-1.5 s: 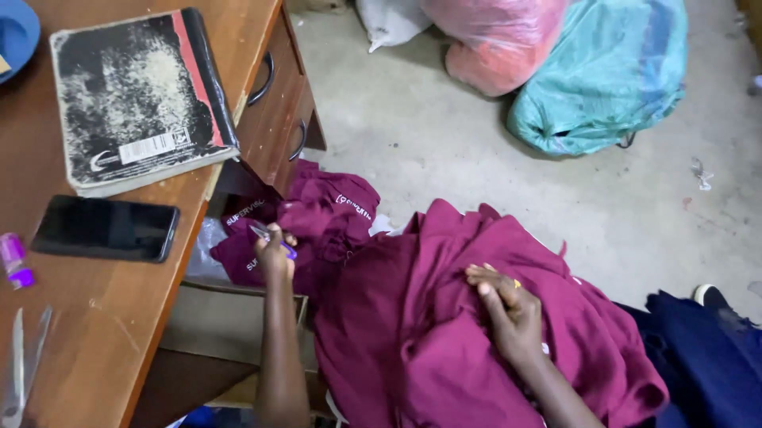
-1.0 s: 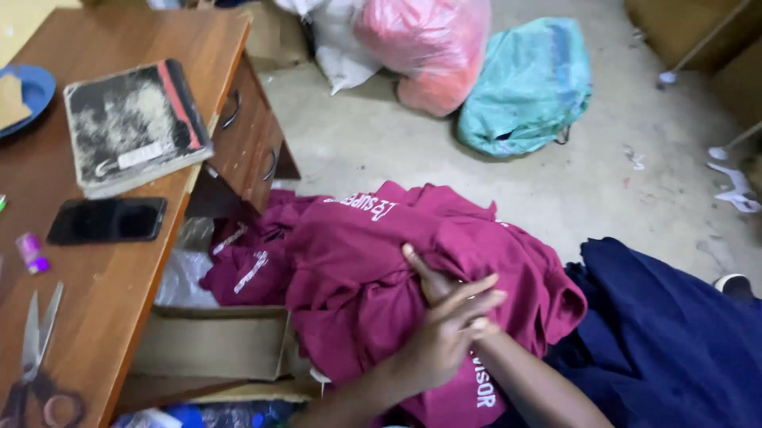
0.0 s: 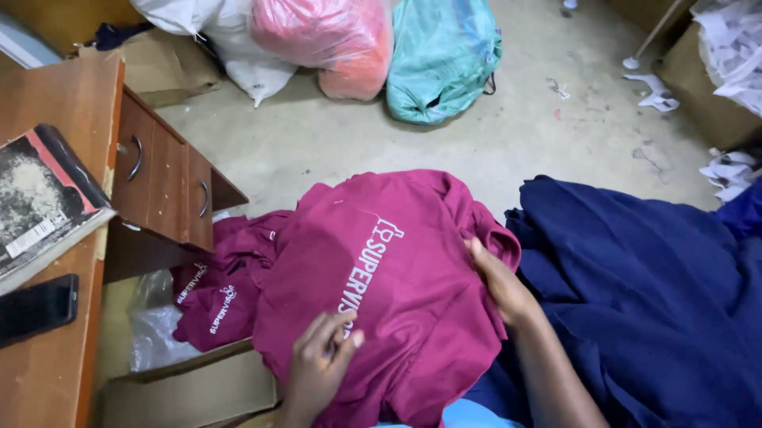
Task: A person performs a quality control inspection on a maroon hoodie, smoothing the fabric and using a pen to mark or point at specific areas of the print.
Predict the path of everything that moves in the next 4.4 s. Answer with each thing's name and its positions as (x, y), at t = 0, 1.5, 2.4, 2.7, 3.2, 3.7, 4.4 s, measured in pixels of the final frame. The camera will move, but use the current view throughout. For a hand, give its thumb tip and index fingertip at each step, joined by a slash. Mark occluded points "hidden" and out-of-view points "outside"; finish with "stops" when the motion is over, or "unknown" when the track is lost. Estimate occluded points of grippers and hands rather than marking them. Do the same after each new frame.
purple pen-like thread snips: hidden (465, 373) (376, 318) (376, 321) (383, 316) (383, 315) (372, 311)
left hand: (362, 340)/(361, 322) (477, 391)/(492, 382) (390, 325)/(386, 298) (387, 330)/(390, 306) (395, 328)/(396, 304) (394, 318)/(397, 304) (384, 317)/(381, 298)
right hand: (467, 247)/(444, 244) (414, 323)/(413, 278) (409, 280)/(405, 264) (408, 287)/(400, 273) (409, 287)/(402, 272) stops

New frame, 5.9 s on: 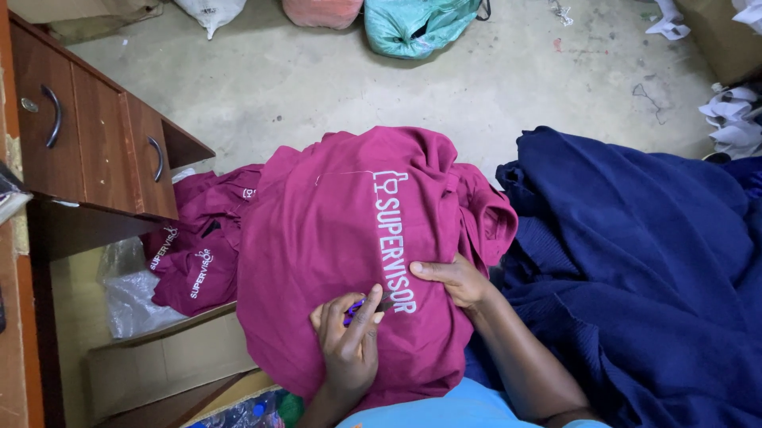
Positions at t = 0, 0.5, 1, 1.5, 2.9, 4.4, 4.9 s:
purple pen-like thread snips: (362, 308) (362, 304) (363, 301) (373, 291) (378, 284) (382, 277) (375, 275)
left hand: (376, 310)/(378, 289) (375, 302)/(379, 289) (372, 301)/(381, 286) (390, 298)/(392, 275) (388, 286)/(395, 268) (391, 278)/(401, 263) (391, 278)/(389, 257)
right hand: (412, 268)/(397, 250) (413, 270)/(396, 252) (414, 274)/(402, 248) (419, 261)/(412, 229) stops

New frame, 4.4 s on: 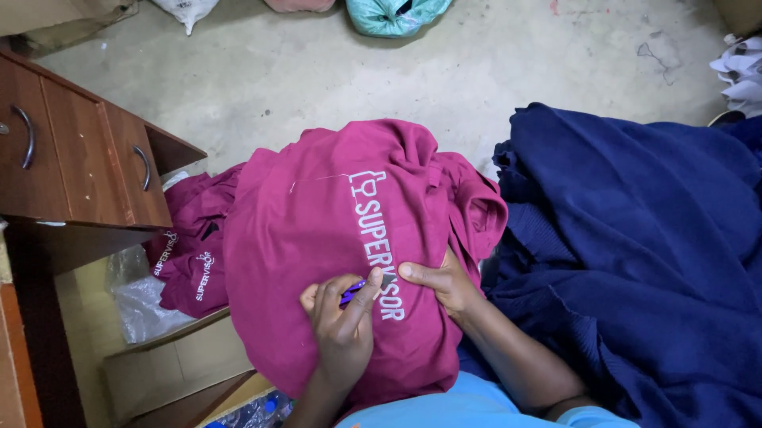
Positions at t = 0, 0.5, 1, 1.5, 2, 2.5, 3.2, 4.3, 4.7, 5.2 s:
purple pen-like thread snips: (361, 288) (353, 286) (354, 284) (352, 284) (353, 283) (352, 278) (332, 279) stops
left hand: (371, 287)/(379, 272) (372, 287)/(367, 266) (372, 287)/(368, 265) (370, 289)/(366, 265) (372, 289)/(368, 265) (368, 280)/(369, 262) (345, 283)/(343, 261) (347, 283)/(345, 260) (347, 285)/(346, 261) (343, 278)/(349, 262)
right hand: (400, 269)/(394, 236) (398, 266)/(397, 232) (397, 267)/(398, 229) (397, 268)/(396, 232) (397, 267)/(396, 232) (397, 268)/(397, 232) (402, 271)/(390, 249) stops

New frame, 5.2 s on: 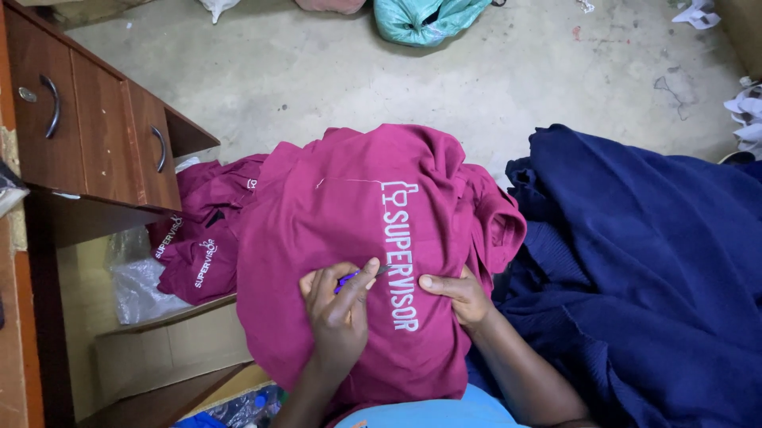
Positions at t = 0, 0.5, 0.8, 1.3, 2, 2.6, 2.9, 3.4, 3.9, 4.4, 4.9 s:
purple pen-like thread snips: (355, 277) (355, 275) (362, 276) (364, 260) (370, 259) (369, 259) (368, 259) stops
left hand: (364, 278)/(374, 262) (365, 276)/(374, 259) (378, 280)/(382, 257) (379, 268)/(383, 244) (384, 265)/(389, 241) (384, 263)/(389, 241) (384, 262)/(389, 242) (378, 258)/(382, 238) stops
right hand: (420, 282)/(406, 256) (421, 280)/(405, 255) (428, 264)/(408, 246) (420, 255)/(413, 225) (419, 258)/(411, 229) (417, 259)/(408, 231) (418, 261)/(410, 232) (419, 264)/(412, 233) (424, 269)/(409, 242) stops

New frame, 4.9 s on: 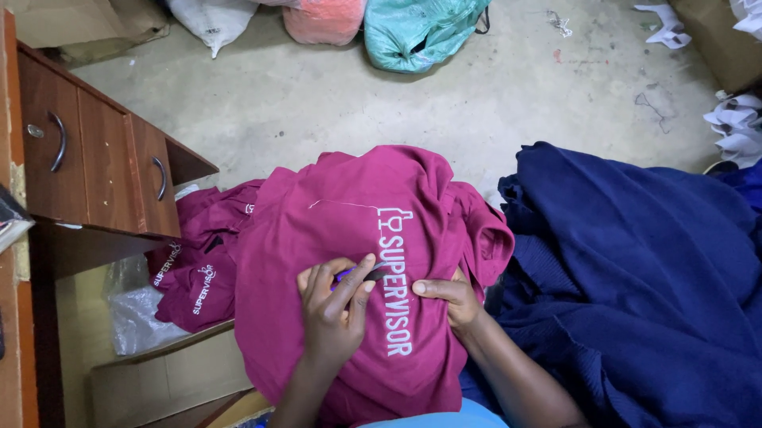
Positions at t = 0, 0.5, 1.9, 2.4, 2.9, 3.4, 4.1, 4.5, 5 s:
left hand: (367, 281)/(371, 257) (365, 277)/(369, 257) (365, 275)/(369, 250) (363, 268)/(371, 250) (366, 268)/(370, 249) (357, 265)/(371, 250) (366, 269)/(369, 244) stops
right hand: (414, 288)/(401, 257) (412, 290)/(400, 259) (410, 293)/(400, 255) (409, 295)/(399, 258) (408, 295)/(399, 258) (409, 296)/(399, 260) (416, 306)/(400, 269) stops

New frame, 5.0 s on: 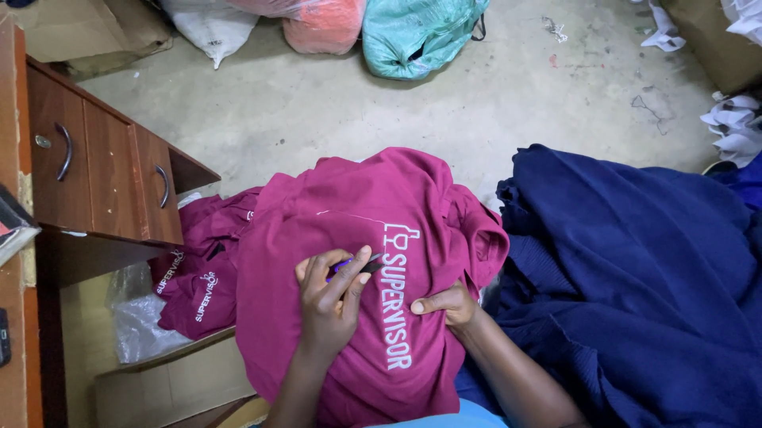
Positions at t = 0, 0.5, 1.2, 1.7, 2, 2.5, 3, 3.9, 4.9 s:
maroon hoodie with white SUPERVISOR print: (368, 292) (370, 292) (368, 292) (367, 294) (367, 293) (368, 293) (364, 293) (355, 300) (446, 315)
purple pen-like thread snips: (351, 265) (353, 260) (354, 261) (351, 255) (352, 256) (353, 249) (354, 246) (308, 264) (309, 258)
left hand: (364, 272)/(366, 249) (367, 268)/(370, 243) (367, 267)/(373, 250) (366, 261)/(369, 239) (365, 260)/(369, 239) (368, 256)/(368, 230) (370, 254)/(372, 232) (324, 262)/(324, 231) (317, 252)/(323, 242)
right hand: (413, 307)/(393, 270) (411, 308)/(399, 267) (409, 309)/(396, 268) (409, 309)/(398, 271) (408, 312)/(396, 274) (409, 321)/(396, 281) (407, 325)/(394, 286) (416, 290)/(414, 269) (410, 287)/(403, 244)

